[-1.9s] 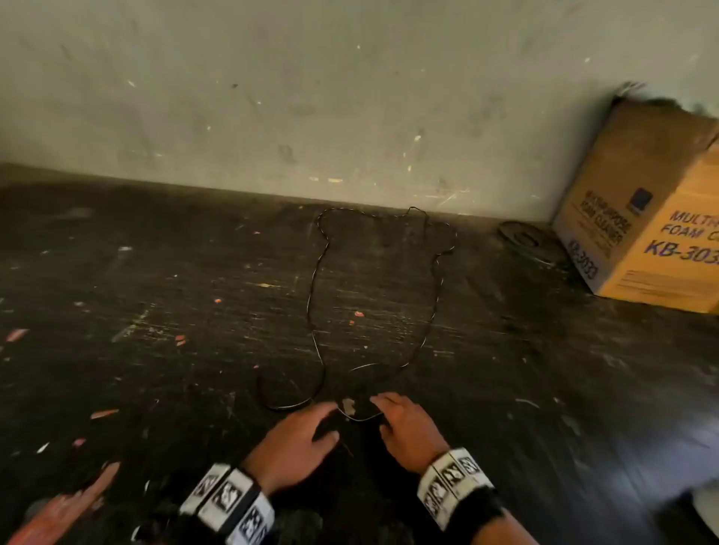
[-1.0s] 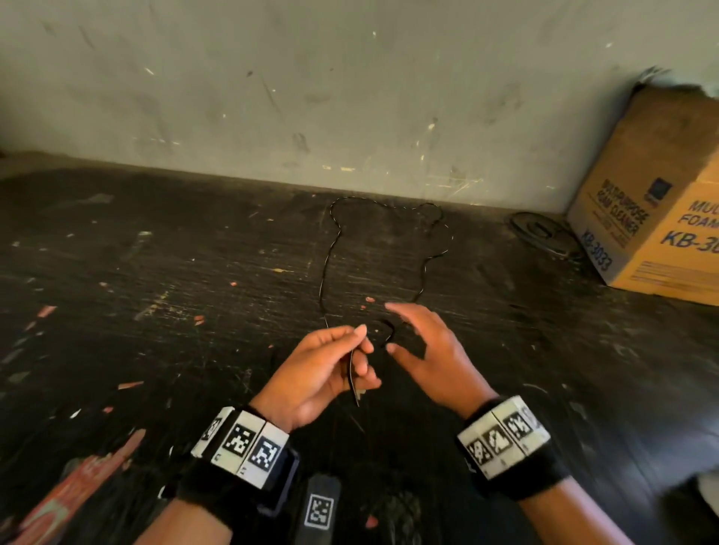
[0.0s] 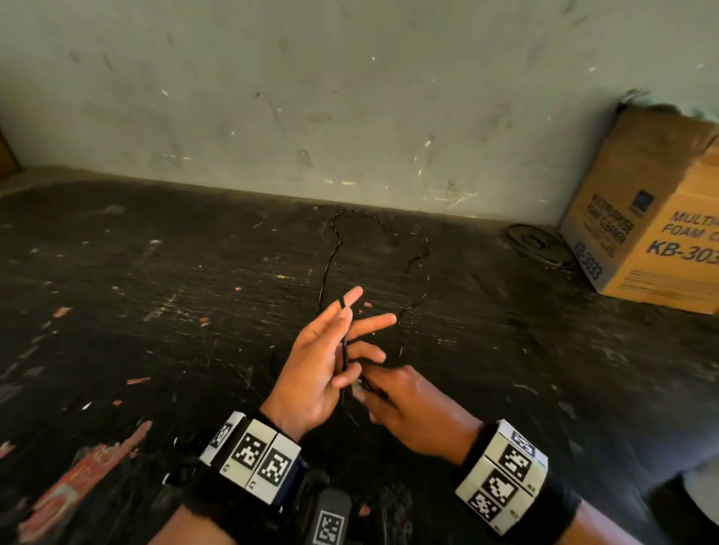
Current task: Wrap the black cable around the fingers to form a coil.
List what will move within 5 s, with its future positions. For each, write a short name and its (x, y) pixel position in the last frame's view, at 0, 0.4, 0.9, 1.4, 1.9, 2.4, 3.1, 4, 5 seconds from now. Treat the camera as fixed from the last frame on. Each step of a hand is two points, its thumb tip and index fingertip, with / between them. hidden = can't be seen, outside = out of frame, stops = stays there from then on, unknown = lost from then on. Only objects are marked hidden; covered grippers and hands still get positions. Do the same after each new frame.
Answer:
black cable: (376, 281) (378, 286) (374, 287) (388, 303) (386, 308) (351, 302) (369, 333) (374, 327) (360, 343)
left hand: (348, 309)/(364, 287) (340, 307)/(364, 323) (361, 320)/(379, 299) (384, 357)/(423, 359) (418, 371)/(429, 313) (370, 279)/(361, 238) (372, 332)/(406, 302) (376, 339)/(406, 321) (364, 330)/(390, 391)
right hand: (357, 390)/(352, 390) (371, 388)/(365, 392) (368, 415)/(369, 418) (459, 279)/(450, 283) (425, 292)/(434, 311) (347, 405)/(347, 419) (384, 309)/(383, 317) (388, 294)/(387, 295) (375, 331)/(379, 335)

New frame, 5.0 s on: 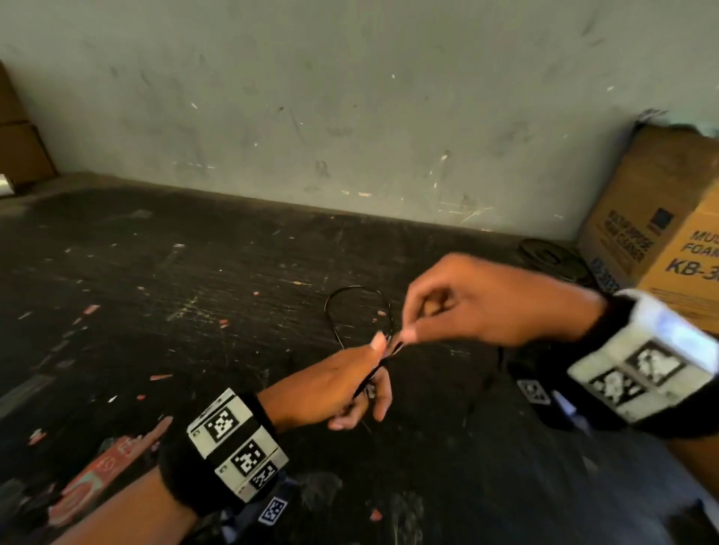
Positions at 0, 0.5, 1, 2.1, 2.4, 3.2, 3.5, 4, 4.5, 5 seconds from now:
black cable: (376, 348) (351, 300) (370, 351) (355, 290) (352, 322) (363, 334) (372, 336) (382, 322) (354, 279) (348, 300)
left hand: (385, 333)/(408, 393) (389, 276)/(382, 221) (390, 301)/(421, 336) (395, 262)/(384, 211) (379, 294)/(383, 249) (373, 289)/(378, 346) (383, 295)/(402, 342) (420, 314)/(395, 359) (377, 224)/(386, 188) (380, 283)/(384, 246)
right hand: (397, 334)/(400, 338) (382, 343)/(362, 344) (377, 348)/(385, 355) (341, 367)/(356, 393) (390, 350)/(397, 361) (384, 320)/(381, 325) (382, 318)/(379, 323) (411, 264)/(421, 267) (374, 326)/(360, 326) (364, 331)/(367, 346)

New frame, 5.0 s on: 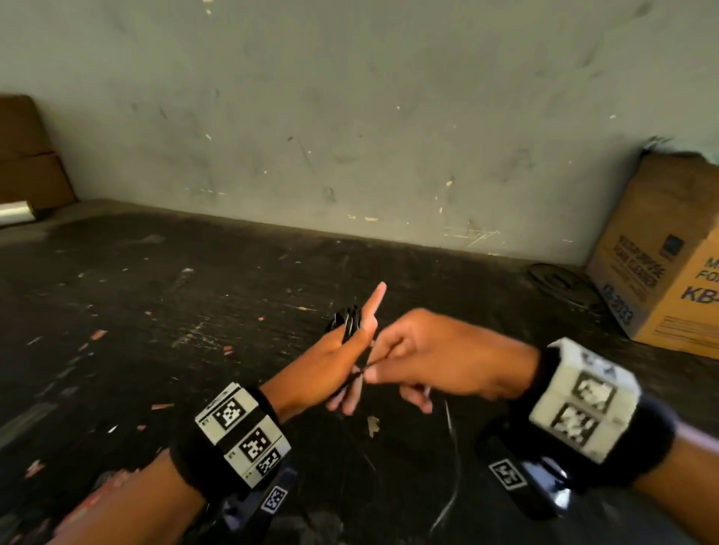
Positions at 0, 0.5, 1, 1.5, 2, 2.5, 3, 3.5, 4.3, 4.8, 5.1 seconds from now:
black cable: (348, 337) (350, 349) (325, 299) (313, 351) (320, 337) (294, 279) (315, 306) (342, 330) (318, 276) (310, 296) (298, 303)
left hand: (380, 320)/(385, 281) (394, 353)/(409, 289) (349, 250)/(345, 201) (341, 325)/(365, 351) (362, 357)/(388, 277) (328, 236)/(325, 183) (345, 278)/(351, 234) (359, 286)/(396, 340) (347, 256)/(360, 205) (315, 261)/(311, 304) (295, 272)/(298, 316)
right hand: (364, 371)/(366, 386) (411, 245)/(428, 254) (338, 374)/(327, 373) (346, 354)/(360, 368) (352, 280)/(350, 291) (324, 364)/(312, 362) (355, 329)/(357, 341) (357, 297)/(356, 299) (366, 310)/(336, 325) (342, 293)/(301, 323) (331, 295)/(310, 321)

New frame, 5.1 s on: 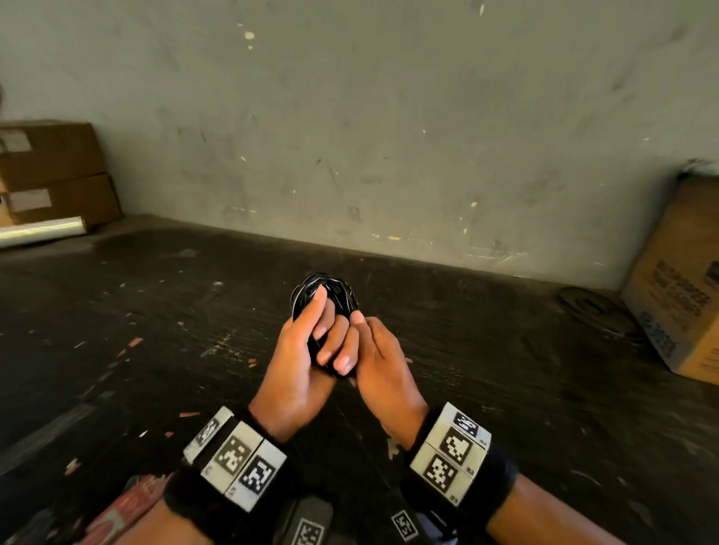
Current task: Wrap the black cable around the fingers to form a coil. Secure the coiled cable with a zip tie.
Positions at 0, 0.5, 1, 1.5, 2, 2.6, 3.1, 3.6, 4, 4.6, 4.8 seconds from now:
black cable: (325, 320) (311, 345) (266, 457) (141, 515) (133, 519) (185, 495) (199, 467) (192, 452) (186, 433) (190, 395) (190, 389)
black tie strap: hidden hidden hidden (205, 480) (220, 487) (213, 443) (233, 412) (219, 396) (215, 388) (188, 363) (205, 377)
left hand: (323, 291)/(325, 334) (313, 326)/(315, 339) (275, 402)/(272, 442) (155, 456)/(145, 491) (153, 472)/(127, 501) (214, 445)/(204, 458) (224, 419)/(205, 433) (216, 403)/(209, 418) (211, 387)/(196, 396) (204, 349)/(178, 376) (203, 342)/(196, 362)
right hand: (356, 314)/(335, 338) (339, 329)/(328, 337) (265, 436)/(270, 431) (210, 464)/(212, 481) (218, 490)/(220, 470) (222, 439)/(219, 435) (250, 405)/(246, 401) (216, 405)/(215, 395) (222, 397)/(216, 386) (184, 374)/(182, 362) (191, 385)/(191, 379)

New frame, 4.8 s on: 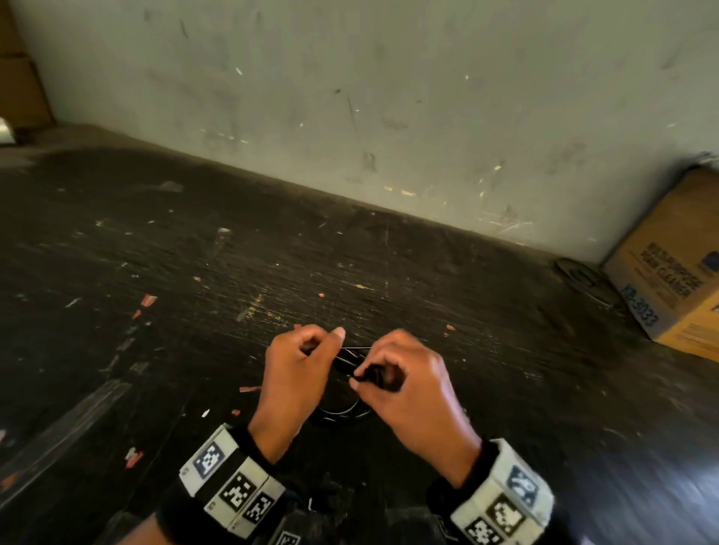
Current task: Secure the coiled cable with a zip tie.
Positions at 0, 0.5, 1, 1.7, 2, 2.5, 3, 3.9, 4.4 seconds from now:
black cable: (342, 385) (340, 381) (357, 375) (367, 386) (387, 384) (387, 399) outside (505, 523) (512, 525)
black tie strap: (374, 375) (356, 352) (368, 338) (388, 342) (415, 349) (422, 401) hidden hidden hidden
black tie strap: hidden hidden hidden hidden hidden hidden (323, 502) (508, 469) (511, 443)
left hand: (341, 328)/(344, 353) (345, 322)/(344, 330) (359, 319)/(354, 353) (376, 328)/(369, 367) (408, 339)/(405, 340) (367, 382)/(357, 391) (202, 529)/outside (513, 469)/(505, 494) (506, 448)/(511, 487)
right hand: (354, 383)/(356, 377) (355, 365)/(351, 366) (367, 365)/(357, 351) (388, 350)/(400, 345) (415, 357)/(411, 347) (422, 409)/(426, 403) (326, 513)/(317, 499) (513, 481)/(501, 477) (526, 432)/(522, 430)

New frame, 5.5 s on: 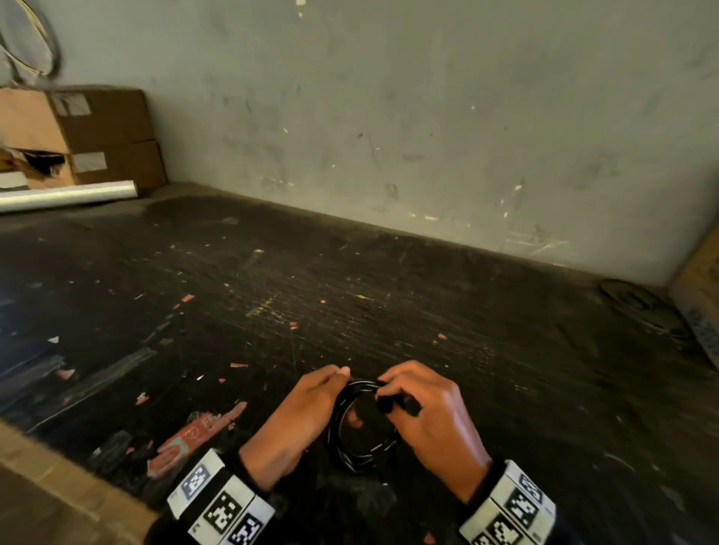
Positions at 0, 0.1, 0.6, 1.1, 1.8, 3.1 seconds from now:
black cable: (363, 425) (365, 423) (355, 431) (358, 429) (363, 432) (413, 453)
black tie strap: hidden (380, 468) (360, 478) (357, 475) (360, 472) (446, 465)
black tie strap: (399, 402) (399, 400) (377, 411) (369, 388) (368, 379) (379, 437)
left hand: (346, 364)/(363, 387) (341, 370)/(360, 387) (351, 373)/(352, 389) (356, 374)/(353, 384) (356, 379)/(370, 392) (374, 440)/(378, 430)
right hand: (383, 405)/(376, 396) (384, 401)/(379, 394) (365, 414)/(360, 416) (374, 420)/(358, 406) (373, 391)/(368, 382) (446, 473)/(446, 459)

